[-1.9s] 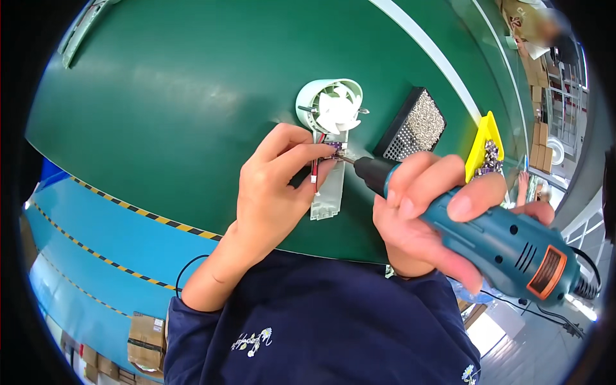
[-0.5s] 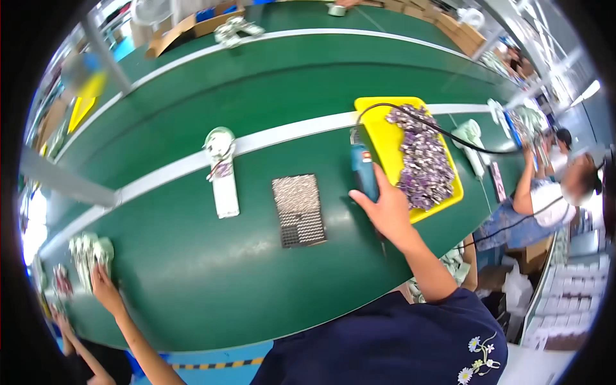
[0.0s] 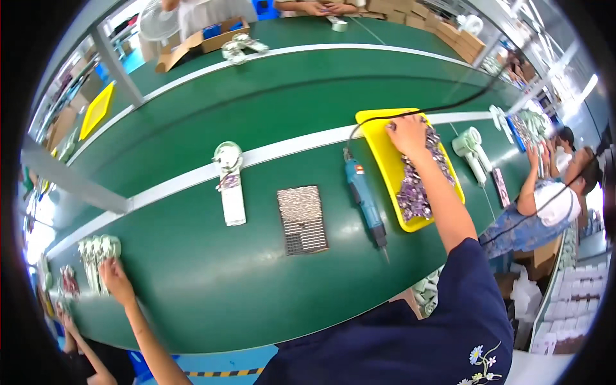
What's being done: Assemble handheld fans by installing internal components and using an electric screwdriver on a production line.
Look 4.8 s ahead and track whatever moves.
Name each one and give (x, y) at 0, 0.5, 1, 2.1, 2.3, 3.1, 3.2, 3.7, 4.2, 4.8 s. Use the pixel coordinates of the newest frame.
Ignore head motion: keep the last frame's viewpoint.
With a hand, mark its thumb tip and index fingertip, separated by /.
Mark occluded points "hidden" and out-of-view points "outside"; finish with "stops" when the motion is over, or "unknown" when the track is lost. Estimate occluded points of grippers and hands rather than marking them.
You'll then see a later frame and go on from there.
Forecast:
teal electric screwdriver: (365, 199) (365, 199) (365, 199) (365, 199) (365, 199) (365, 199) (365, 199) (374, 183) (378, 188) (353, 179)
mint green handheld fan body: (111, 260) (215, 289) (260, 287) (267, 287) (268, 289) (268, 289) (267, 290) (268, 288) (261, 295) (264, 292)
small purple circuit board: hidden hidden (276, 292) (271, 292) stops
left hand: (113, 260)/(111, 257) (208, 288)/(206, 283) (247, 293)/(243, 288) (257, 293)/(251, 290) (259, 295)/(252, 291) (260, 296)/(254, 292) (265, 300)/(259, 294) (271, 299)/(265, 295) (264, 306)/(257, 302) (267, 303)/(260, 299)
right hand: (389, 128)/(395, 121) (445, 129)/(440, 120) (285, 304)/(266, 286) (283, 297)/(263, 285) (282, 301)/(263, 288) (280, 298)/(266, 287) (279, 298)/(266, 288) (367, 201)/(384, 178) (430, 192)/(358, 164) (401, 209)/(331, 154)

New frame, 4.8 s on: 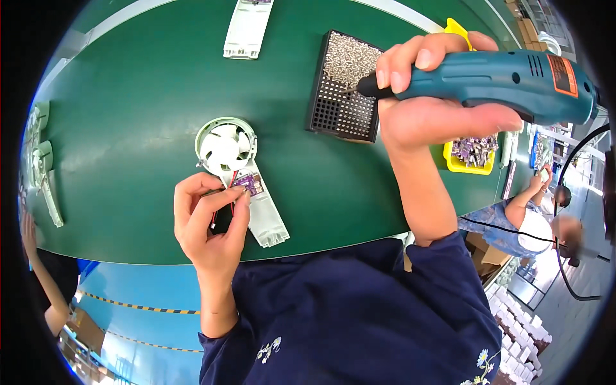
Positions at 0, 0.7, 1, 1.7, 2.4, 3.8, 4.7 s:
teal electric screwdriver: (481, 82) (481, 90) (450, 213) (309, 304) (456, 108) (433, 113) (433, 113)
mint green handheld fan body: (250, 19) (250, 19) (250, 19) (250, 19) (250, 19) (250, 19) outside
mint green handheld fan body: (243, 179) (248, 177) (254, 174) (255, 175) (261, 174) (216, 14) (239, 10)
small purple circuit board: (248, 184) (253, 181) (259, 179) (260, 179) (264, 176) (218, 11) (242, 11)
left hand: (243, 197)/(235, 191) (247, 193)/(238, 187) (251, 190)/(242, 186) (255, 191)/(246, 186) (256, 183)/(249, 181) (199, 19)/(198, 12) (213, 24)/(218, 17)
right hand: (519, 159)/(474, 34) (501, 181)/(464, 26) (517, 314)/(555, 193) (385, 365)/(306, 298) (482, 90)/(449, 68) (219, 34)/(226, 26) (265, 15)/outside

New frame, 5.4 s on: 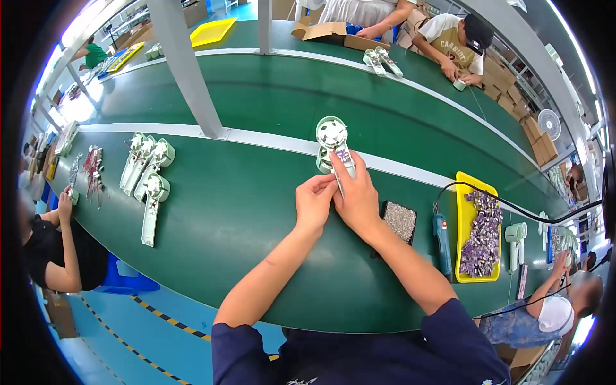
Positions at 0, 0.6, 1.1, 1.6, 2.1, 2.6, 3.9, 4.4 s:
mint green handheld fan body: (339, 151) (332, 147) (344, 139) (412, 78) (428, 84) (442, 90) (433, 80) hidden
mint green handheld fan body: (328, 168) (325, 169) (333, 164) (397, 86) (415, 84) (426, 85) (421, 75) hidden
mint green handheld fan body: (152, 207) (152, 207) (152, 207) (152, 207) (152, 207) (152, 207) (277, 246) (321, 259)
left hand: (334, 181)/(336, 177) (337, 181)/(335, 173) (337, 184)/(337, 174) (330, 189)/(334, 191) (336, 198)/(337, 201) (336, 180)/(335, 180) (268, 240)/(272, 240) (322, 263)/(323, 258)
right hand: (339, 186)/(333, 156) (337, 179)/(327, 155) (344, 166)/(341, 143) (407, 87)/(411, 79) (420, 82)/(426, 80) (435, 88)/(445, 87) (470, 206)/(473, 198) (485, 208)/(489, 203)

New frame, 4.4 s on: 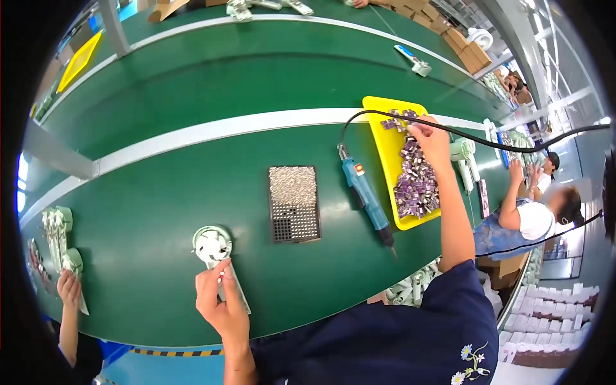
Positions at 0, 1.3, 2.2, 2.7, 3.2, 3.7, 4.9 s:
teal electric screwdriver: (367, 197) (367, 197) (367, 197) (367, 197) (367, 197) (367, 197) (376, 188)
mint green handheld fan body: (221, 267) (239, 269) (237, 268) (233, 267) stops
small purple circuit board: hidden (271, 265) (254, 266) (243, 266) (242, 268) (240, 270) (236, 269)
left hand: (223, 271)/(225, 263) (232, 281)/(231, 271) (217, 274)/(220, 265) (210, 274)/(217, 266) (214, 275)/(221, 269) (240, 282)/(233, 273) (234, 279)/(226, 273)
right hand: (413, 129)/(417, 122) (268, 281)/(256, 256) (262, 272)/(247, 253) (256, 271)/(238, 256) (254, 273)/(239, 261) (284, 254)/(270, 231) (435, 230)/(377, 129)

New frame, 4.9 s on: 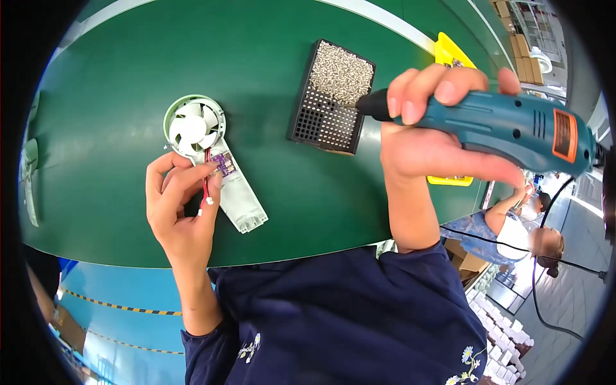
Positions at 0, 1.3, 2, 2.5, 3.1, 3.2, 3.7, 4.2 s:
teal electric screwdriver: (486, 125) (485, 145) (325, 262) (355, 134) (416, 101) (419, 114) stops
mint green handheld fan body: (216, 161) (220, 163) (225, 155) (223, 162) (231, 153) (232, 152) (184, 105) outside
small purple circuit board: (223, 164) (225, 163) (232, 158) (230, 161) (234, 155) (236, 153) (195, 110) hidden
left hand: (216, 177)/(208, 167) (219, 176)/(212, 163) (227, 172)/(218, 159) (225, 172)/(220, 162) (206, 168)/(207, 158) (209, 164)/(210, 156) (177, 144)/(176, 134) (170, 111)/(171, 104)
right hand: (514, 208)/(515, 68) (529, 242)/(547, 87) (352, 349)/(432, 177) (499, 240)/(416, 24) (403, 121)/(430, 106) (374, 149)/(403, 113) (222, 154)/(177, 124) outside

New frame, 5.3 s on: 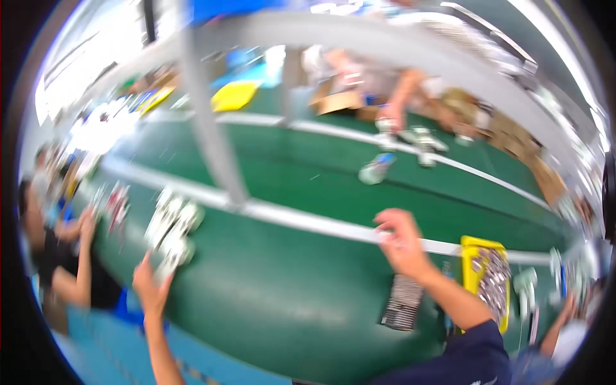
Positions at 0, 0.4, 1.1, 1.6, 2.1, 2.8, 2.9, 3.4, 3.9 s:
mint green handheld fan body: (171, 262) (182, 248) (312, 312) (336, 327) (338, 330) (362, 329) (347, 330) (343, 330) (355, 331)
small purple circuit board: hidden hidden hidden hidden (400, 324) (392, 331) (369, 329) (357, 330) (370, 332)
left hand: (175, 267)/(155, 246) (183, 247)/(180, 242) (298, 303)/(298, 304) (324, 327)/(322, 323) (331, 333)/(329, 329) (348, 336)/(347, 334) (333, 334)/(333, 335) (327, 327)/(324, 321) (345, 330)/(345, 325)
right hand: (390, 233)/(388, 213) (410, 281)/(408, 265) (488, 287)/(488, 282) (471, 272)/(477, 265) (416, 320)/(406, 312) (387, 339)/(388, 319) (374, 340)/(374, 320) (358, 340)/(356, 328) (376, 337)/(374, 324)

